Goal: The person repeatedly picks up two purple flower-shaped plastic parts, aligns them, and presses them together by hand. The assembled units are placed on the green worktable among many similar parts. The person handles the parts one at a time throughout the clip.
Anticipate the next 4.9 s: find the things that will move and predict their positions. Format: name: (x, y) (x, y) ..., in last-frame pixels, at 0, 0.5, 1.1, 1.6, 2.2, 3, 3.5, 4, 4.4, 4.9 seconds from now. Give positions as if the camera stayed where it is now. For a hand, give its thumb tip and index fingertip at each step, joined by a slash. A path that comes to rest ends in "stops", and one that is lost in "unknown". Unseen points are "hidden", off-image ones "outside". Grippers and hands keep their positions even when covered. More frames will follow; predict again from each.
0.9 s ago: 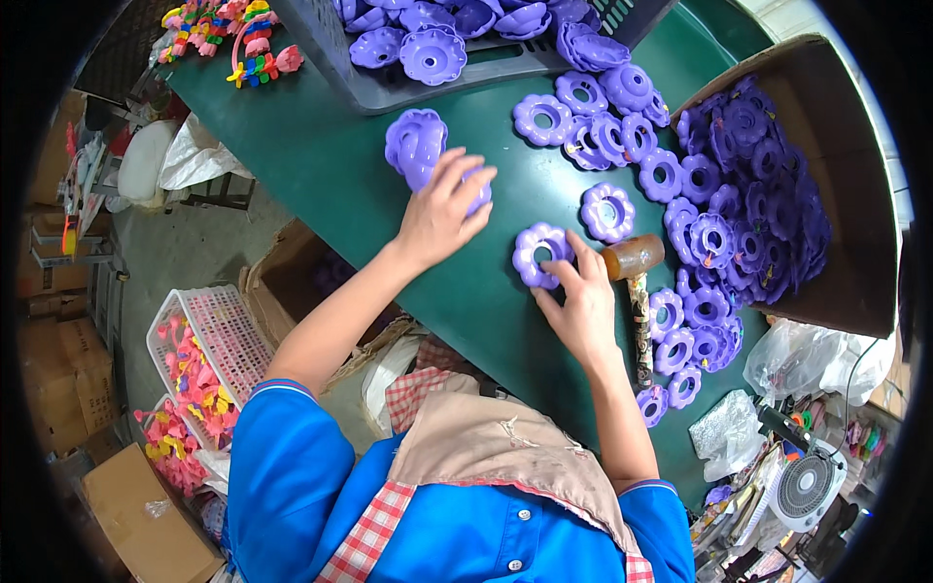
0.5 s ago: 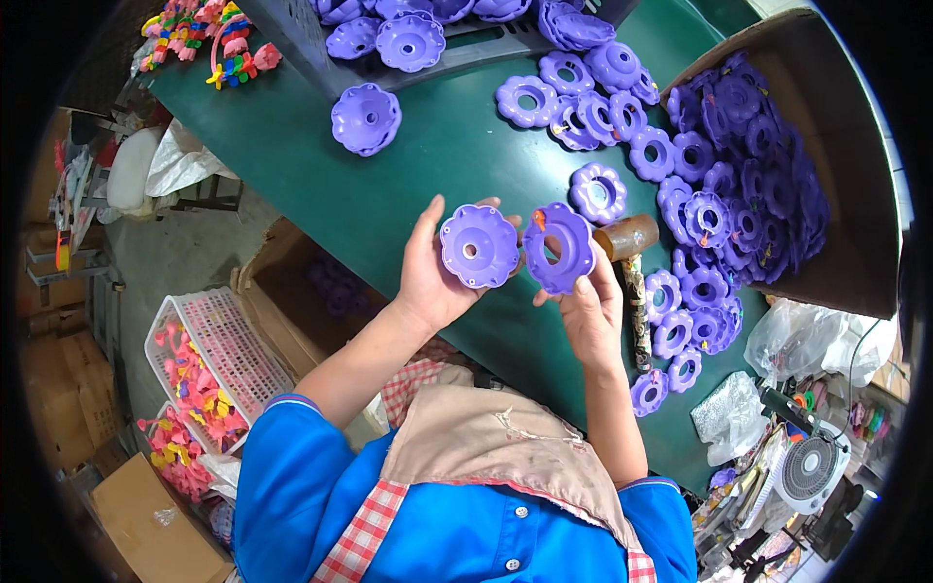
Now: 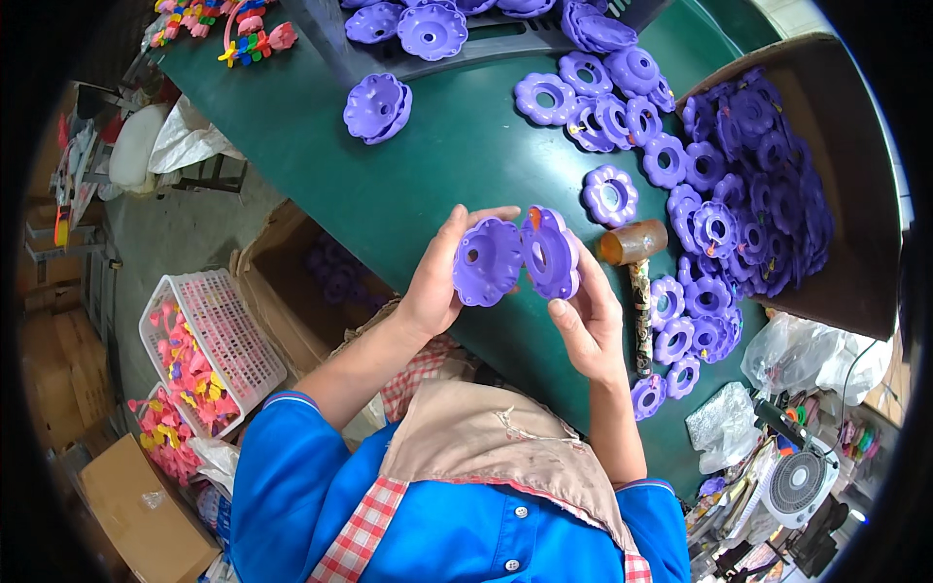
purple flower-shaped plastic bowl: (487, 261) (495, 267) (496, 272) (498, 272) (474, 248) (501, 305) (507, 337) (517, 364) (511, 333) (517, 335)
purple flower-shaped plastic ring: (550, 254) (555, 262) (532, 273) (516, 273) (510, 294) (502, 322) (507, 351) (517, 375) (512, 347) (515, 349)
mallet with amber head: (637, 273) (637, 273) (637, 273) (637, 273) (707, 286) (623, 289) stops
left hand: (450, 202)/(516, 214) (464, 204)/(528, 217) (476, 218)/(528, 225) (526, 272)/(524, 221) (495, 282)/(462, 207) (521, 335)/(527, 270) (532, 368)/(531, 326) (542, 385)/(537, 353) (542, 361)/(538, 319) (541, 360)/(547, 322)
right hand: (542, 305)/(559, 233) (542, 316)/(563, 241) (522, 322)/(527, 260) (499, 328)/(503, 276) (624, 323)/(639, 276) (519, 337)/(530, 293) (495, 400)/(532, 286) (475, 385)/(493, 326) (530, 362)/(520, 288) (532, 345)/(513, 295)

